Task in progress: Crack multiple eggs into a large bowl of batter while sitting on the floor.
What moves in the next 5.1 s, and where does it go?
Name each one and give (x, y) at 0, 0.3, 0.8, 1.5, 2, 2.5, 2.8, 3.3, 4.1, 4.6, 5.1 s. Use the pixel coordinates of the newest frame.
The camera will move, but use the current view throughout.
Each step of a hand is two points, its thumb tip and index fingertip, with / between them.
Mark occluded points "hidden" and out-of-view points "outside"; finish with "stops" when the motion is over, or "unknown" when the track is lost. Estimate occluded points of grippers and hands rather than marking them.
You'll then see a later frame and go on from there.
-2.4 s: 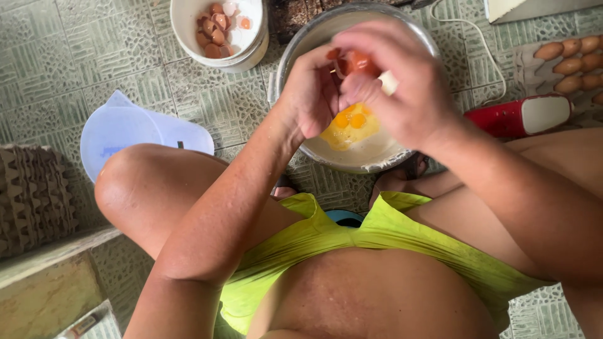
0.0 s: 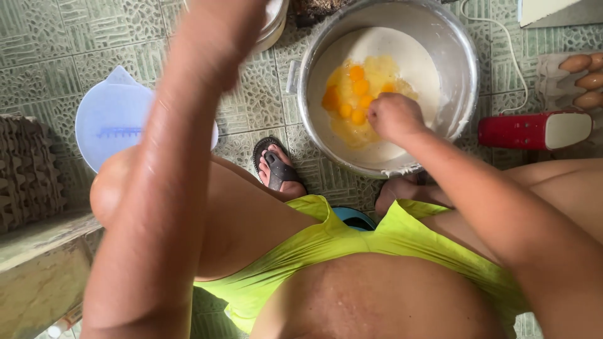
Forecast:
brown egg: (588, 100) (588, 100) (588, 100) (588, 100) (588, 100) (588, 100) (590, 102) outside (399, 81) (406, 82) (417, 78)
left hand: outside (387, 107)/(369, 84) (370, 197)/(365, 140) (366, 151)/(365, 136) (380, 150)/(377, 124) (380, 137)/(386, 121) (395, 130)/(399, 106) (458, 111)/(454, 82) (413, 87)/(401, 62) (408, 91)/(407, 71) (371, 95)/(406, 72)
right hand: (370, 117)/(373, 120) (396, 107)/(395, 105) (425, 93)/(425, 97) outside outside (581, 104)/(602, 100) (589, 102)/(601, 101) outside (418, 95)/(398, 69) (424, 89)/(406, 65) (446, 79)/(417, 80)

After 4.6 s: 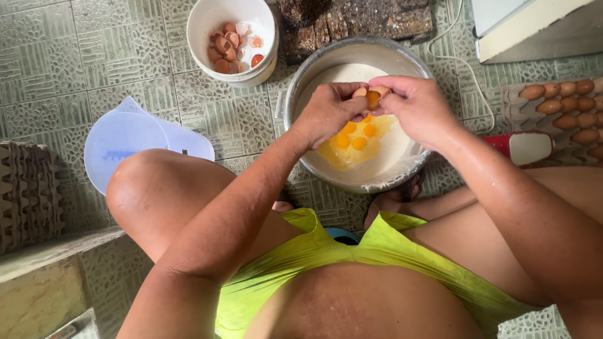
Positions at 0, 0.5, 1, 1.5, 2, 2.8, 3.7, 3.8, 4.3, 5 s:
brown egg: (371, 95) (381, 93) (396, 95) (376, 88) hidden hidden hidden hidden hidden hidden
brown egg: (549, 106) (549, 106) (549, 106) (549, 106) (549, 106) (549, 106) (551, 105) (547, 103) (597, 82) (384, 95)
left hand: (373, 102)/(373, 87) (345, 109)/(372, 88) (341, 106)/(373, 98) (395, 113)/(392, 60) (346, 54)/(351, 29) (185, 60)/(190, 22) (323, 50)/(325, 44) (336, 51)/(336, 43) (379, 62)/(377, 55) (387, 103)/(380, 83)
right hand: (386, 100)/(370, 81) (404, 93)/(380, 93) (409, 93)/(384, 89) (393, 88)/(384, 84) (377, 121)/(384, 130) (250, 46)/(221, 16) (543, 105)/(565, 99) (543, 102)/(569, 94) (576, 81)/(570, 89) (390, 111)/(379, 76)

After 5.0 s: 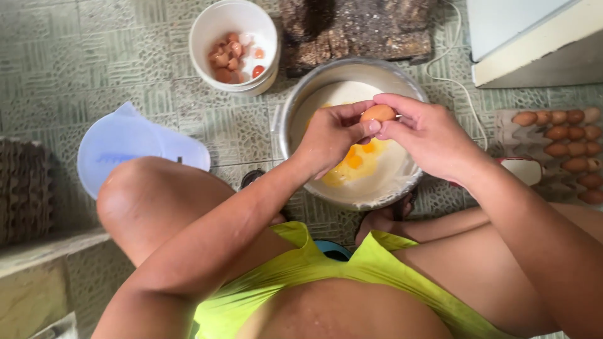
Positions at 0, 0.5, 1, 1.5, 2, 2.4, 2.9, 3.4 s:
brown egg: (378, 115) (359, 115) (359, 113) (361, 105) (355, 91) (361, 94) (380, 112) (380, 112)
left hand: (381, 123)/(376, 103) (366, 122)/(365, 109) (360, 114)/(364, 104) (363, 114)/(369, 91) (362, 96)/(362, 83) (362, 95)/(367, 87) (380, 124)/(384, 99) (377, 133)/(389, 95)
right hand: (383, 132)/(373, 98) (367, 124)/(354, 104) (379, 119)/(368, 104) (400, 122)/(381, 113) (385, 115)/(382, 104) (391, 103)/(388, 103) (376, 113)/(382, 111) (373, 114)/(386, 102)

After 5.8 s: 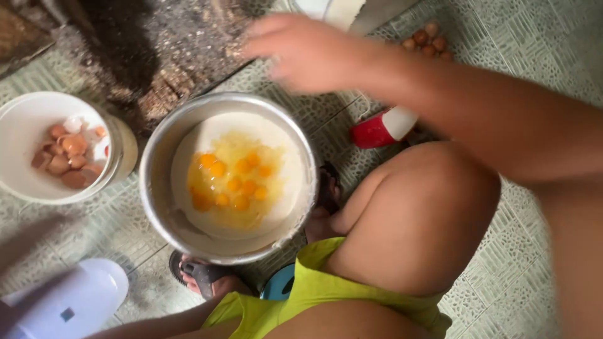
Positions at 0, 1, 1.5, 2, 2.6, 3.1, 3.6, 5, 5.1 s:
brown egg: hidden (427, 68) (342, 111) (213, 190) (220, 183) (239, 169) (237, 184) (255, 170) (270, 169)
right hand: (268, 69)/(244, 53) (426, 67)/(432, 61) (358, 133)/(327, 101) (218, 221)/(178, 203) (227, 196)/(199, 181) (246, 177)/(216, 186) (245, 189)/(206, 209) (249, 201)/(242, 193) (259, 193)/(262, 186)

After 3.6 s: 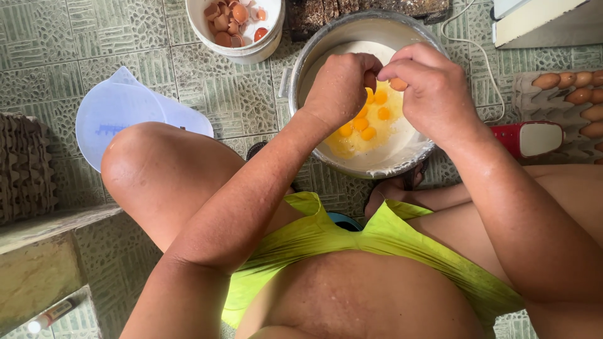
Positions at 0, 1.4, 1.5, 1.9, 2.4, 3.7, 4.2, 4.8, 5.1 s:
brown egg: (398, 83) (396, 92) (399, 104) (385, 63) hidden outside (382, 17) (403, 65) (364, 80)
left hand: (349, 86)/(379, 85) (359, 94)/(361, 76) (355, 145)/(350, 133) (360, 177)/(363, 143) (353, 147)/(360, 137) (342, 70)/(362, 70) (345, 70)/(365, 76) (344, 62)/(351, 63) (346, 57)/(351, 63)
right hand: (419, 80)/(380, 78) (384, 110)/(381, 102) (387, 115)/(390, 111) (380, 70)/(378, 64) outside outside (343, 28)/(337, 21) (409, 70)/(390, 56) (362, 84)/(357, 69)

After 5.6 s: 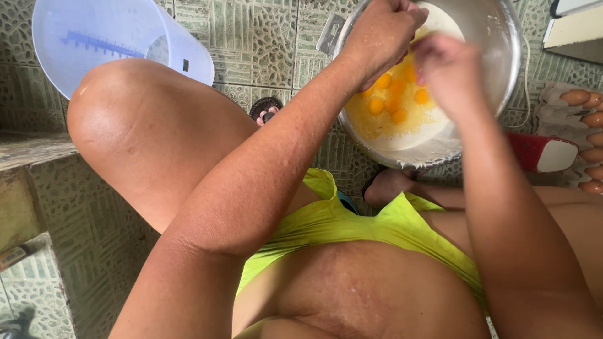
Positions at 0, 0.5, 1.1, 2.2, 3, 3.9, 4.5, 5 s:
right hand: (426, 60)/(412, 48) (381, 83)/(386, 86) (380, 69)/(384, 65) (385, 61)/(387, 57) (383, 75)/(383, 66) (370, 68)/(375, 57) (382, 66)/(386, 58) (401, 71)/(395, 74)

